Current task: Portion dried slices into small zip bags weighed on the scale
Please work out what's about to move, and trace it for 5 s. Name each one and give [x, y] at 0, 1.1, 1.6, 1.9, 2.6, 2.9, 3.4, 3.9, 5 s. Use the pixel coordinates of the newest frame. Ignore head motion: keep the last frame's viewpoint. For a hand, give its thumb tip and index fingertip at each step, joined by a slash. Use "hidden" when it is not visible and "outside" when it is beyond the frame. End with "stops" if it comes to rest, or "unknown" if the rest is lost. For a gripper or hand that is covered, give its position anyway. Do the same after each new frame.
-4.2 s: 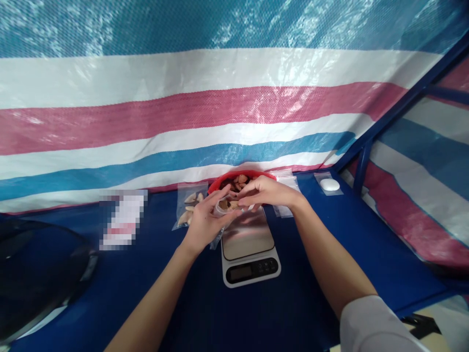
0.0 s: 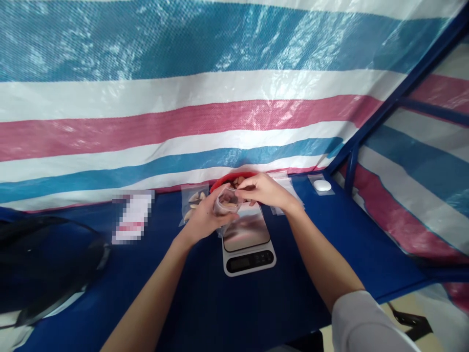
clear zip bag of dried slices: [227, 208] [244, 222] [249, 219] [245, 217] [245, 217] [245, 217] [245, 217] [251, 215] [251, 224]
left hand: [239, 215]/[231, 185] [239, 227]/[236, 204] [239, 228]/[238, 211] [218, 232]/[218, 218] [220, 237]/[218, 220] [220, 237]/[218, 221] [221, 229]/[221, 215] [241, 227]/[242, 214] [257, 201]/[258, 198]
right hand: [233, 194]/[235, 201] [259, 214]/[256, 212] [272, 213]/[267, 210] [280, 214]/[276, 209] [275, 223]/[270, 209] [276, 223]/[270, 209] [279, 213]/[274, 205] [268, 215]/[266, 211] [266, 206]/[259, 202]

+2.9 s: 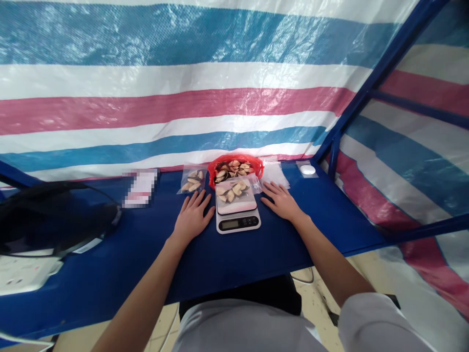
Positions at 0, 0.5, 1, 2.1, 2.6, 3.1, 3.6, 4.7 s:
left hand: [213, 207]/[212, 196] [214, 197]/[215, 188] [230, 195]/[233, 187] [243, 170]/[245, 171] [237, 171]/[235, 175] [232, 170]/[231, 174] [230, 175]/[228, 179] [223, 178]/[224, 181]
right hand: [263, 199]/[259, 188] [265, 188]/[261, 182] [254, 188]/[253, 187] [251, 176]/[245, 174] [253, 174]/[248, 169] [246, 169]/[242, 173] [247, 174]/[245, 175] [247, 174]/[245, 179]

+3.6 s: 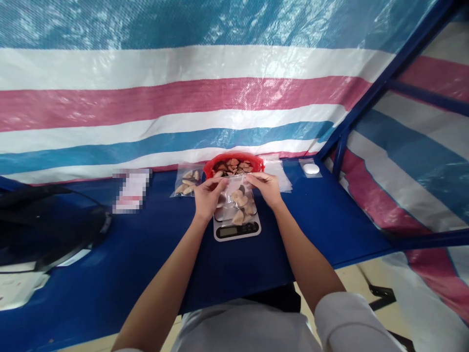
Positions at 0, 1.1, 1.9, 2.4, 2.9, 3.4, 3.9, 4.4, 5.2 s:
left hand: [228, 179]/[225, 182] [221, 182]/[221, 184] [222, 184]/[221, 186] [230, 180]/[226, 180] [228, 182]/[225, 185] [229, 185]/[226, 185] [231, 185]/[228, 186] [233, 186]/[229, 185] [236, 185]/[234, 183]
right hand: [246, 177]/[245, 177] [246, 178]/[245, 181] [246, 180]/[246, 184] [248, 177]/[247, 181] [247, 178]/[246, 181] [244, 179]/[243, 181] [243, 183]/[241, 185] stops

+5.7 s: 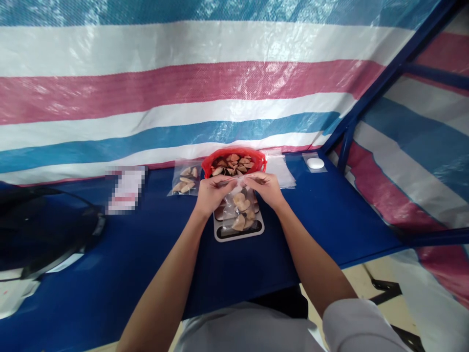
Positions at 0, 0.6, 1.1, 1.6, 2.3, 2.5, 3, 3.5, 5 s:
clear zip bag of dried slices: [237, 205] [238, 205] [238, 206] [237, 203] [236, 205] [236, 206] [238, 205] [238, 202] [177, 172]
left hand: [238, 183]/[236, 181] [235, 182]/[233, 181] [235, 182]/[233, 183] [231, 179]/[230, 182] [233, 182]/[232, 180] [236, 183]/[235, 182] [234, 181]/[232, 182] [230, 177]/[229, 185] [175, 192]/[176, 175]
right hand: [244, 180]/[243, 182] [241, 181]/[241, 181] [239, 181]/[241, 185] [248, 178]/[246, 181] [246, 180]/[244, 181] [244, 181]/[243, 182] [246, 178]/[245, 181] [246, 177]/[243, 178] [180, 166]/[180, 163]

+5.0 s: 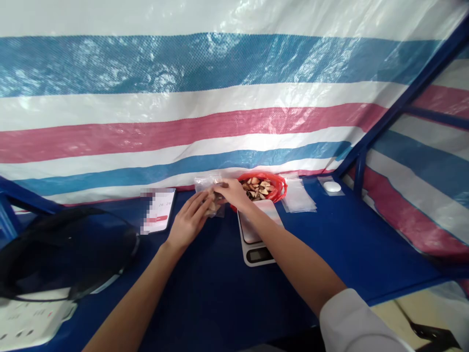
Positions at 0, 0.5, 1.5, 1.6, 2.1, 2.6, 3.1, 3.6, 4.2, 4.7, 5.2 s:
left hand: [208, 212]/[214, 197] [200, 212]/[208, 201] [202, 208]/[206, 200] [202, 207]/[207, 201] [221, 218]/[225, 207] [234, 221]/[233, 210] [234, 223]/[233, 212] [234, 223]/[233, 212] [234, 226]/[233, 215] stops
right hand: [212, 188]/[211, 186] [209, 212]/[205, 205] [214, 211]/[212, 203] [213, 211]/[212, 203] [245, 220]/[239, 214] [290, 215]/[284, 208] [289, 218]/[283, 208] [289, 218]/[283, 208] [295, 206]/[289, 198] [292, 203]/[288, 201] [293, 203]/[289, 201]

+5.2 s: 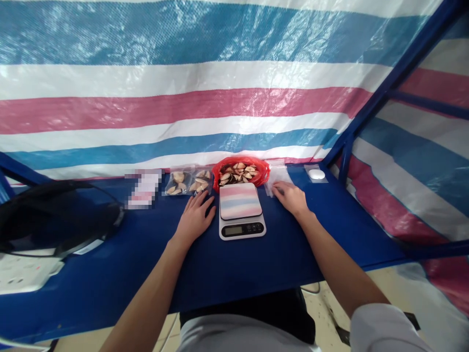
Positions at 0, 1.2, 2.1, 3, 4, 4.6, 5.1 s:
empty clear zip bag: [278, 177] [277, 179] [256, 184] [231, 187] [226, 195] [222, 194] [221, 196]
left hand: [214, 207]/[215, 198] [213, 206]/[213, 197] [243, 171]/[246, 167] [228, 172]/[229, 171] [223, 171]/[219, 170] [229, 169]/[226, 180] [233, 172]/[230, 181]
right hand: [274, 188]/[271, 187] [281, 180]/[280, 180] [262, 178]/[260, 178] [232, 166]/[229, 166] [232, 172]/[231, 173] [229, 175]/[227, 178] [231, 177]/[233, 183]

